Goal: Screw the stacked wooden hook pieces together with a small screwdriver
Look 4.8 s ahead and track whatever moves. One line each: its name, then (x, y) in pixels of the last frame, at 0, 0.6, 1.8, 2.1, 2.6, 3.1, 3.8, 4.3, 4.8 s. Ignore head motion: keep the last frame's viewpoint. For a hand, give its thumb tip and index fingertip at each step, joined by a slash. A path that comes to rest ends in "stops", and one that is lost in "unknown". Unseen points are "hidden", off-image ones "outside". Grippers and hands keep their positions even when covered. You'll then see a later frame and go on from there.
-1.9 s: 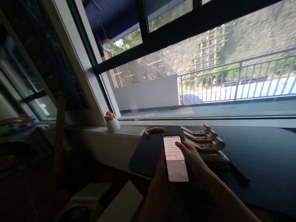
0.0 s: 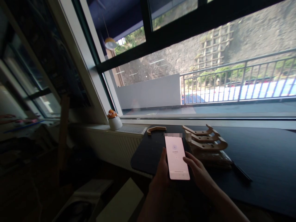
smartphone: (177, 157) (176, 157) (177, 157) (176, 157) (177, 157) (241, 162) outside outside outside
left hand: (166, 147)/(179, 148) (166, 147)/(179, 148) (166, 147)/(180, 148) (165, 148)/(180, 149) (166, 147)/(181, 150) (220, 140)/(240, 148) (171, 140)/(170, 139) (174, 147)/(172, 146) (173, 146)/(172, 146)
right hand: (183, 155)/(180, 150) (183, 155)/(179, 151) (183, 156)/(180, 150) (183, 156)/(180, 150) (190, 170)/(185, 161) (279, 203)/(253, 185) outside outside outside

